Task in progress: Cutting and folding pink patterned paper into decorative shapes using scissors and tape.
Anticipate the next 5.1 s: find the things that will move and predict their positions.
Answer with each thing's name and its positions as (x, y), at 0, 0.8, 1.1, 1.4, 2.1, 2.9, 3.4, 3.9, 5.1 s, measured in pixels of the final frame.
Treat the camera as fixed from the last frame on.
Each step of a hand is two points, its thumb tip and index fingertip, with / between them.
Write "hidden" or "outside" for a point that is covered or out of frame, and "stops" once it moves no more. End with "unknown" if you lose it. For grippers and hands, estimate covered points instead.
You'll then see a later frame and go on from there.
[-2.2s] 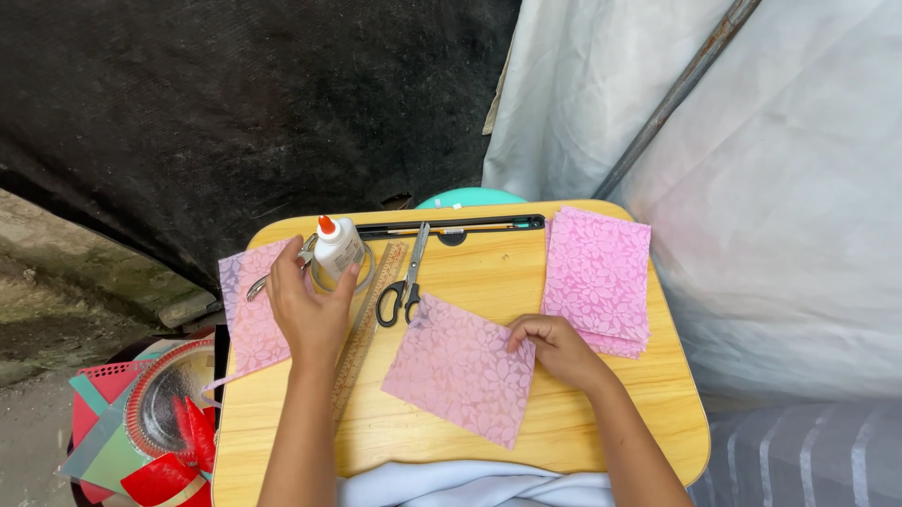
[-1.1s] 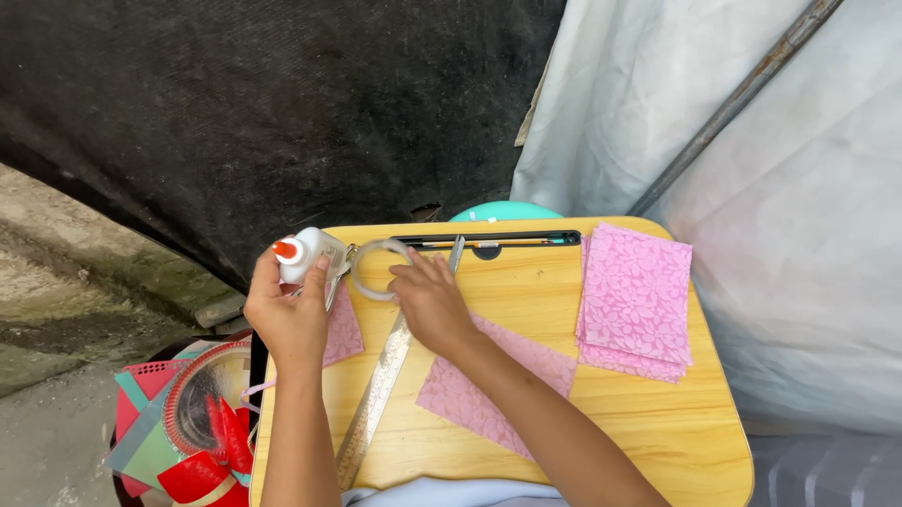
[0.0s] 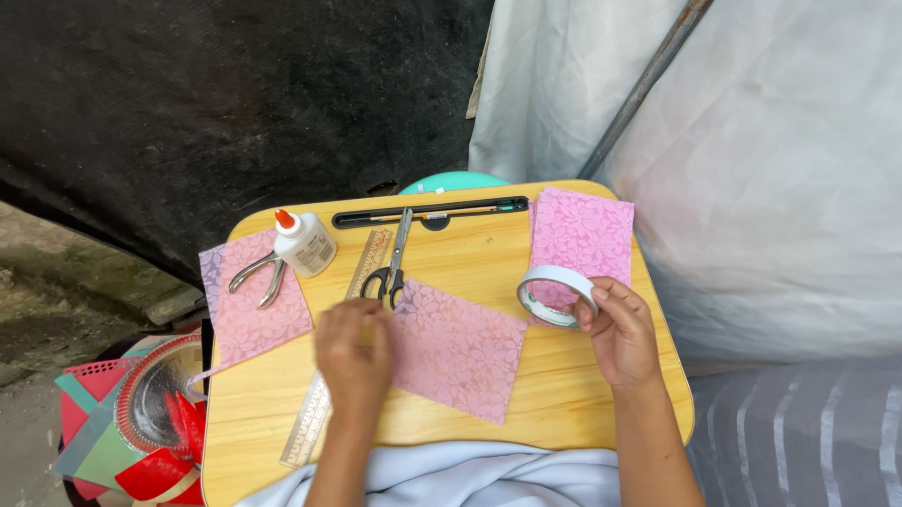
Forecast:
roll of white double-sided tape: (557, 296) (567, 409) (566, 408) (547, 390) (466, 336) (468, 353) (460, 325) (456, 319) (479, 353)
left hand: (375, 311)/(381, 307) (399, 338)/(402, 330) (399, 335)/(404, 329) (379, 327)/(377, 309) (425, 340)/(433, 324) (468, 376)/(466, 365) (470, 365)/(472, 343) (467, 358)/(474, 343) (483, 384)/(476, 336)
right hand: (597, 290)/(579, 285) (538, 366)/(518, 339) (535, 364)/(517, 336) (525, 352)/(511, 326) (520, 343)/(503, 286) (502, 345)/(488, 312) (490, 336)/(489, 324) (489, 340)/(493, 325) (485, 354)/(495, 334)

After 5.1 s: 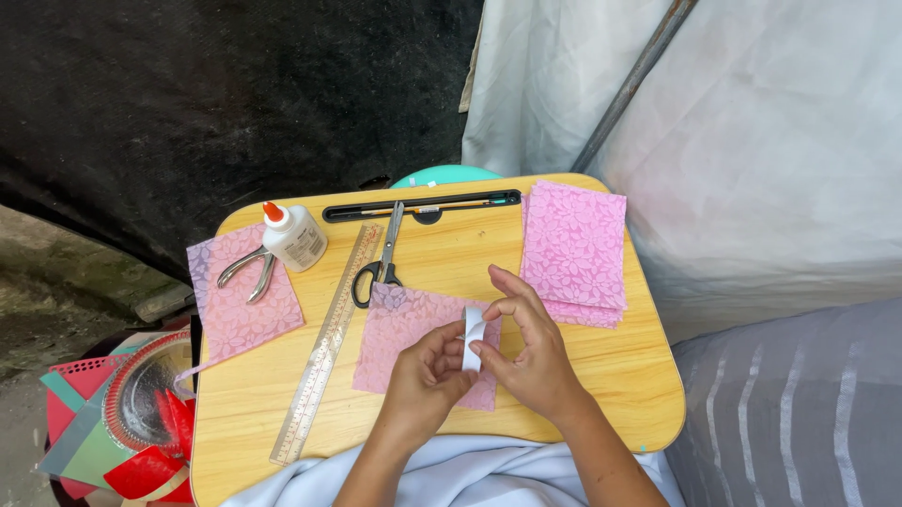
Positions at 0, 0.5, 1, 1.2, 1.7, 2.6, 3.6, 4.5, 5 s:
black-handled scissors: (386, 261) (386, 261) (386, 261) (386, 261) (386, 261) (382, 253) (361, 326) (405, 350) (405, 347)
left hand: (475, 374)/(468, 327) (471, 367)/(461, 323) (463, 365)/(459, 324) (463, 366)/(460, 323) (448, 344)/(447, 332) (376, 283)/(371, 264) (327, 377)/(356, 336) (366, 385)/(402, 341) (367, 374)/(405, 334)
right hand: (477, 344)/(487, 323) (472, 353)/(473, 319) (466, 350)/(478, 289) (465, 350)/(462, 313) (466, 340)/(468, 316) (465, 343)/(462, 322) (461, 360)/(460, 318) stops

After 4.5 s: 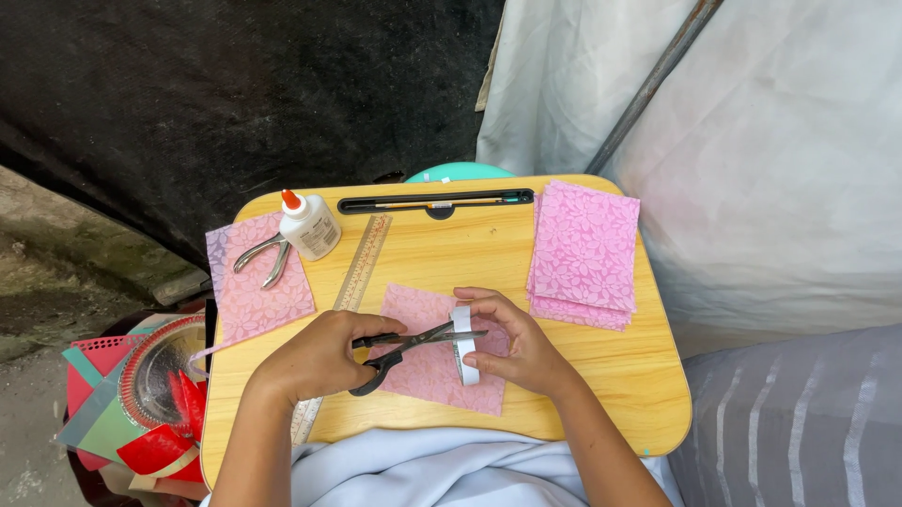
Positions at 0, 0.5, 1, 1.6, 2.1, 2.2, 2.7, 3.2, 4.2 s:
roll of white double-sided tape: (464, 348) (463, 348) (464, 350) (470, 308) (475, 244) (470, 247) (464, 252) stops
black-handled scissors: (409, 344) (409, 342) (405, 340) (378, 261) stops
small white strip of tape with backing: hidden hidden (460, 314) (489, 255) (472, 242) (468, 240) (479, 301) (486, 337) (493, 347)
left hand: (369, 377)/(406, 336) (371, 366)/(410, 329) (361, 373)/(394, 325) (367, 299)/(356, 287) (361, 284)/(366, 276) (360, 280)/(365, 276) (469, 297)/(469, 292) (478, 331)/(477, 329) (485, 334)/(485, 337)
right hand: (460, 361)/(460, 318) (459, 360)/(459, 318) (461, 361)/(459, 315) (471, 330)/(502, 259) (472, 273)/(462, 230) (475, 278)/(472, 243) (491, 330)/(484, 301) (500, 375)/(512, 336) (482, 382)/(495, 319)

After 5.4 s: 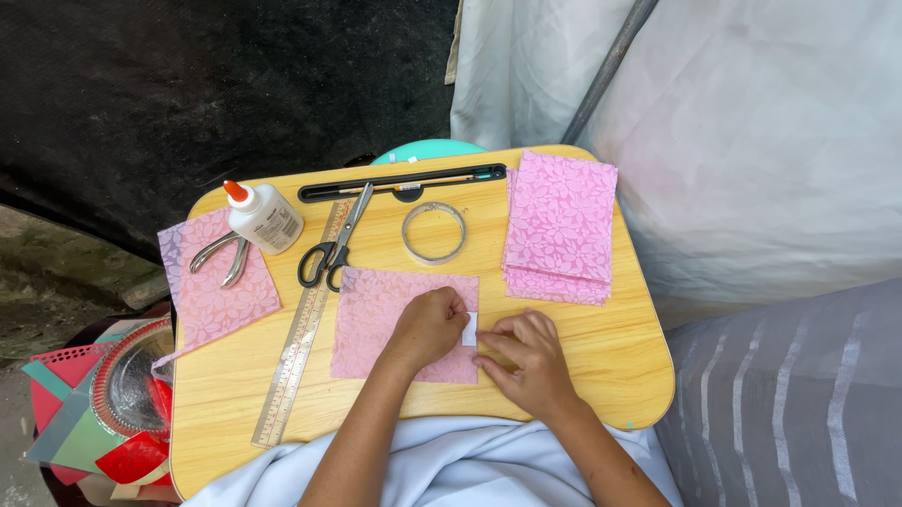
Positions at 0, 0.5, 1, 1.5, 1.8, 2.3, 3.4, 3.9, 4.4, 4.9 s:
left hand: (459, 316)/(461, 321) (458, 317)/(458, 322) (468, 320)/(457, 320) (474, 319)/(441, 307) (465, 305)/(444, 297) (472, 294)/(437, 288) (469, 296)/(439, 286) (477, 303)/(435, 288) (462, 276)/(433, 284) (476, 301)/(437, 284)
right hand: (476, 359)/(477, 338) (472, 359)/(468, 342) (471, 359)/(468, 345) (470, 359)/(468, 346) (479, 350)/(471, 334) (476, 346)/(470, 317) (464, 370)/(459, 329) (460, 387)/(459, 327) stops

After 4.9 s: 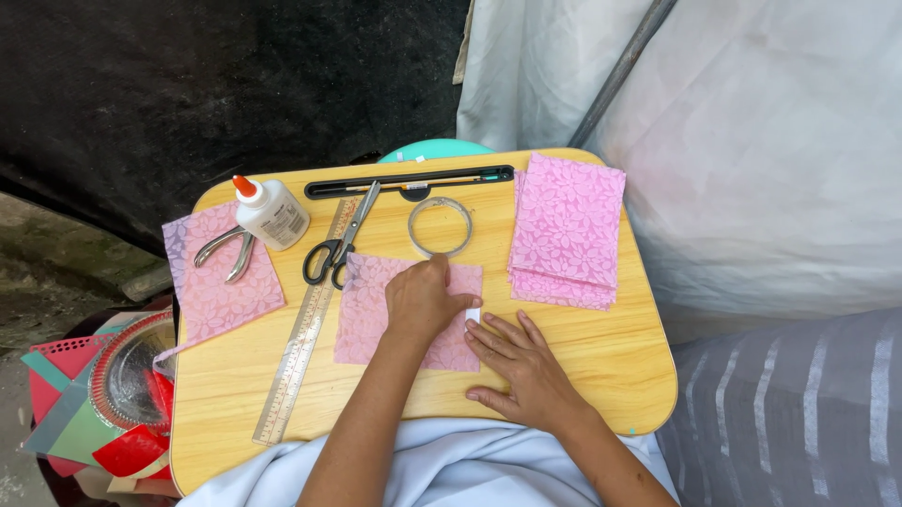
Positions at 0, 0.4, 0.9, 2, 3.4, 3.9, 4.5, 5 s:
pink floral patterned sheet: (409, 313) (409, 313) (407, 312) (408, 312) (423, 333) (428, 342) (429, 358) (477, 325)
left hand: (482, 303)/(442, 285) (465, 277)/(440, 280) (476, 287)/(440, 288) (473, 289)/(439, 288) (445, 302)/(447, 257) (431, 306)/(436, 253) (439, 314)/(438, 261) (470, 346)/(480, 342)
right hand: (466, 394)/(466, 334) (466, 399)/(465, 338) (467, 399)/(464, 343) (464, 389)/(462, 337) (459, 320)/(460, 311) (469, 327)/(474, 342) (487, 341)/(482, 341) (498, 341)/(497, 348)

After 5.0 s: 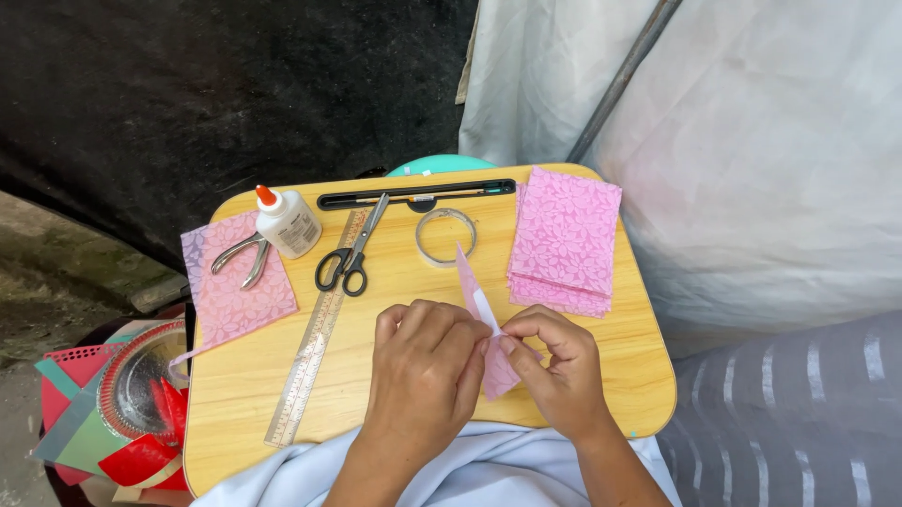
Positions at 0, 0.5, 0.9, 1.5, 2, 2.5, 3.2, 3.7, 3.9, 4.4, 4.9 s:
pink floral patterned sheet: (483, 324) (489, 339) (489, 341) (490, 351) (495, 349) (502, 352) (488, 346) (489, 348) (481, 344) (486, 314) (493, 304)
small white strip of tape with backing: (485, 311) (489, 323) (488, 325) (490, 326) (493, 326) (490, 326) (487, 325) (453, 314) (412, 293) (367, 319) (365, 314)
left hand: (479, 340)/(488, 337) (482, 344)/(479, 355) (481, 346)/(478, 355) (478, 347)/(478, 357) (479, 353)/(484, 360) (481, 351)/(476, 364) (472, 344)/(471, 351) (427, 318)/(427, 323) (385, 305)/(391, 311) (363, 320)/(351, 330) (442, 327)/(440, 313)
right hand: (504, 339)/(502, 346) (506, 348)/(505, 356) (504, 349)/(500, 354) (502, 351)/(499, 358) (509, 351)/(499, 354) (508, 348)/(496, 361) (502, 345)/(498, 346) (512, 326)/(507, 328) (520, 317)/(520, 323) (543, 299)/(541, 298) (557, 294)/(559, 286)

